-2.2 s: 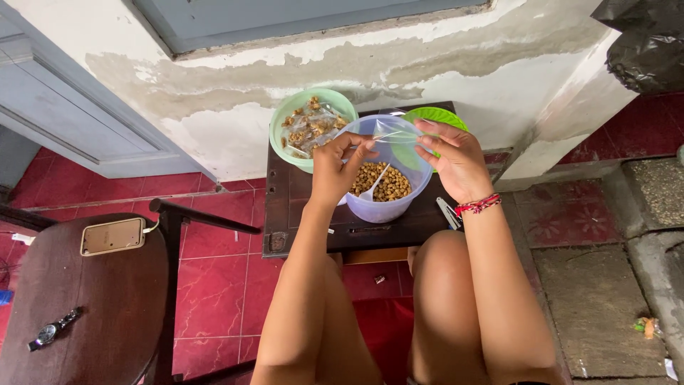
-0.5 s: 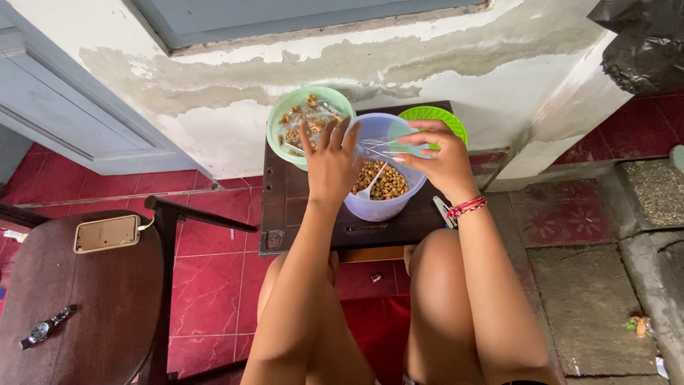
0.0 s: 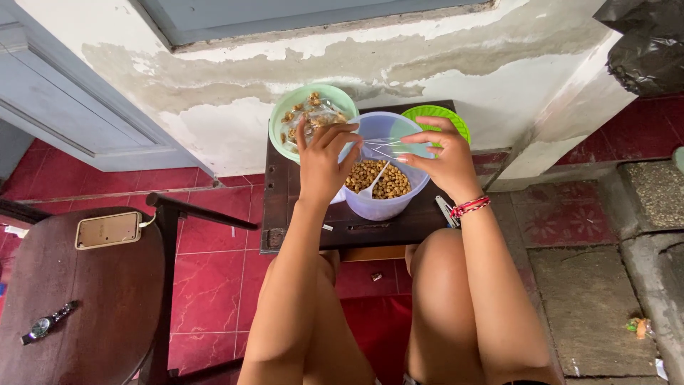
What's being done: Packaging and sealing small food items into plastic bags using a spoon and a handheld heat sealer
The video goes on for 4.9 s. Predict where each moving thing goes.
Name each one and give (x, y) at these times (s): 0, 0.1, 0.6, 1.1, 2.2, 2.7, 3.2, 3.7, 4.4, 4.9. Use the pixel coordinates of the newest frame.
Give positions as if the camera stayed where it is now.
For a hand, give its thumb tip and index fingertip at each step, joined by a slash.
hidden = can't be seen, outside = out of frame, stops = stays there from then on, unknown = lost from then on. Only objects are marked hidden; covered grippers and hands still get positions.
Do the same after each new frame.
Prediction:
white plastic spoon: (373, 183) (373, 183) (373, 183) (373, 183) (373, 183) (370, 185) (373, 188) (387, 193) (377, 168) (373, 192)
small clear plastic bag: (381, 148) (379, 149) (376, 160) (380, 154) (364, 142) (351, 131) (356, 126) (355, 127) (353, 129) (361, 134)
left hand: (359, 141)/(360, 140) (357, 145)/(358, 145) (349, 160)/(351, 158) (373, 171)/(373, 127) (360, 160)/(346, 148) (354, 146)/(341, 140) (354, 145)/(344, 140) (352, 147)/(344, 141) (352, 150)/(344, 143) (356, 155)/(350, 148)
right hand: (399, 159)/(404, 138) (398, 161)/(403, 141) (392, 169)/(394, 149) (393, 165)/(396, 146) (448, 129)/(447, 123) (378, 177)/(376, 172) (383, 180)/(378, 172) (376, 176)/(374, 172) (386, 165)/(387, 166) (381, 178)/(385, 181)

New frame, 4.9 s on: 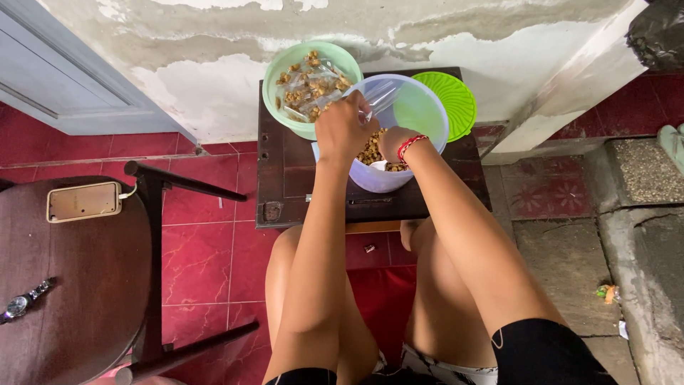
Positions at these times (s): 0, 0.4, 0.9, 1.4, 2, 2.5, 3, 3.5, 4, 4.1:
white plastic spoon: (382, 164) (382, 163) (388, 151) (401, 130) (428, 86) (442, 59) (440, 62) (440, 65) stops
left hand: (371, 123)/(365, 115) (370, 121)/(364, 113) (367, 120)/(358, 112) (363, 117)/(356, 109) (373, 113)/(362, 105) (386, 117)/(375, 106) stops
right hand: (391, 148)/(393, 152) (384, 152)/(391, 160) (406, 139)/(396, 145) (430, 124)/(420, 129) (445, 85)/(442, 90) (461, 61)/(457, 69) (461, 65)/(457, 70) (458, 67)/(456, 76) stops

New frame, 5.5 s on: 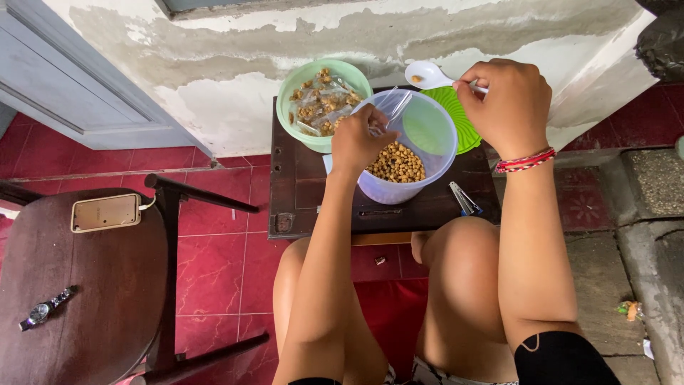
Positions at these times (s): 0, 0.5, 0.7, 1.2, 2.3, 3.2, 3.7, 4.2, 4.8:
white plastic spoon: (445, 80) (452, 73) (424, 120) (398, 155) (395, 177) (409, 137) (414, 130) (415, 129) (424, 108)
small clear plastic bag: (392, 111) (385, 108) (377, 98) (381, 101) (376, 99) (372, 95) (370, 96) (370, 95) (375, 107)
left hand: (396, 135)/(384, 126) (402, 129)/(379, 123) (386, 121)/(380, 108) (383, 112)/(379, 104) (389, 113)/(384, 106) (386, 111)/(379, 100) (381, 109)/(376, 103) (380, 109)/(375, 104) (385, 121)/(382, 111)
right hand: (462, 82)/(464, 89) (473, 79)/(470, 80) (445, 118)/(437, 120) (408, 148)/(409, 149) (407, 167)/(405, 179) (427, 133)/(428, 136) (433, 126)/(433, 131) (435, 124)/(434, 130) (443, 107)/(439, 110)

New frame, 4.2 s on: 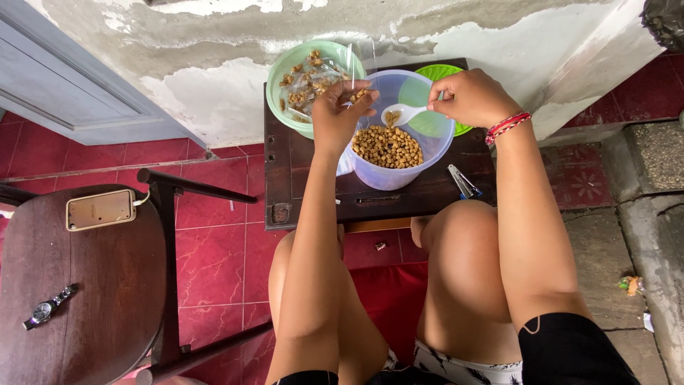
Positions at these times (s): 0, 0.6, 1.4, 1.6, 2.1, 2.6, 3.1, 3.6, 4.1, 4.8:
white plastic spoon: (411, 111) (421, 88) (426, 55) (427, 55) (427, 55) (427, 56) (426, 57) (429, 54) (438, 52) (416, 94)
small clear plastic bag: (362, 77) (368, 90) (385, 95) (384, 95) (386, 94) (386, 94) (388, 94) (388, 92) (386, 86) (383, 86)
left hand: (373, 92)/(369, 87) (380, 105)/(377, 94) (393, 116)/(390, 106) (394, 115)/(391, 105) (394, 115)/(391, 105) (396, 116)/(392, 105) (397, 115)/(394, 105) (396, 117)/(389, 109) (393, 106)/(398, 102) (386, 99)/(393, 99)
right hand: (432, 105)/(431, 112) (441, 86)/(437, 90) (450, 58)/(448, 63) (451, 58)/(449, 62) (451, 59)/(448, 63) (450, 58)/(451, 65) (450, 57)/(451, 63) (449, 55)/(453, 66) (458, 53)/(459, 62) (435, 93)/(430, 93)

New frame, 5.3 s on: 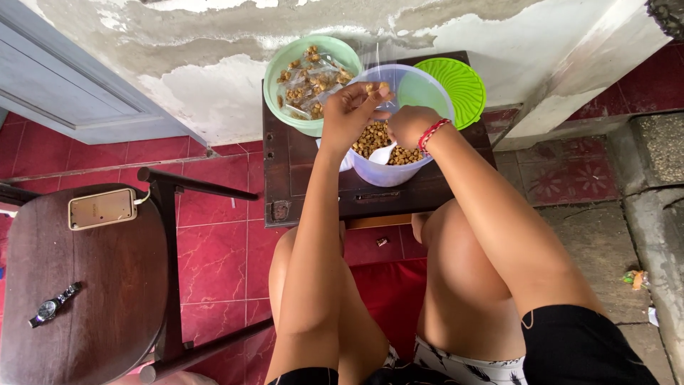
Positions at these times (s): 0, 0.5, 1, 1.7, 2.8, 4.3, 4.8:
white plastic spoon: (388, 150) (385, 156) (385, 157) (386, 137) (426, 47) (424, 50) (418, 79)
small clear plastic bag: (375, 75) (371, 75) (371, 73) (360, 70) (376, 83) (360, 81) (299, 101)
left hand: (388, 87)/(388, 89) (386, 90)/(384, 90) (385, 91)/(383, 90) (372, 88)/(372, 84) (387, 105)/(381, 104) (351, 72)/(370, 83) (308, 110)/(299, 101)
right hand: (396, 139)/(397, 146) (389, 147)/(393, 153) (390, 152)/(395, 158) (404, 129)/(399, 133) (449, 52)/(449, 59) (445, 47)/(439, 59) (436, 80)/(435, 82)

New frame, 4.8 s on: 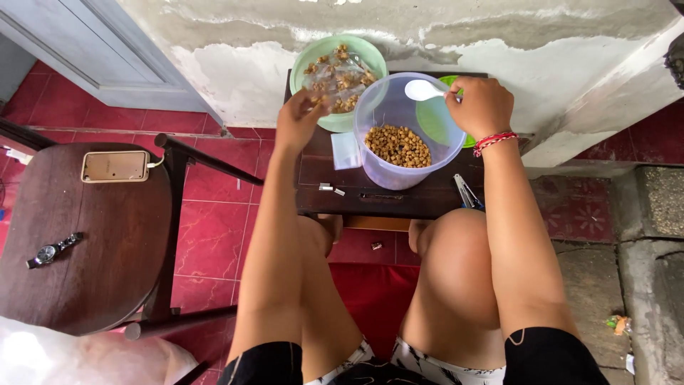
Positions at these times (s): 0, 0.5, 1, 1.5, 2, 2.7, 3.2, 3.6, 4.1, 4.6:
white plastic spoon: (437, 92) (434, 95) (437, 96) (433, 94) (429, 93) (425, 100) (424, 101) (425, 97) (441, 56) (468, 53)
small clear plastic bag: (323, 94) (304, 138) stops
small clear plastic bag: hidden hidden hidden hidden hidden hidden hidden (348, 146) (332, 95) (423, 79)
left hand: (329, 104)/(323, 94) (307, 149)/(305, 146) (302, 151)/(279, 138) (357, 173)/(356, 156) (352, 176)/(350, 160) (351, 165)/(348, 165) (354, 158)/(350, 156) (344, 141)/(346, 140) (334, 86)/(339, 77) (438, 87)/(430, 57)
right hand: (453, 96)/(452, 98) (452, 99)/(449, 101) (454, 100)/(452, 101) (450, 98)/(449, 98) (447, 98)/(443, 97) (443, 102)/(438, 102) (441, 103)/(436, 103) (442, 100)/(436, 101) (439, 72)/(445, 71) (444, 76)/(438, 69)

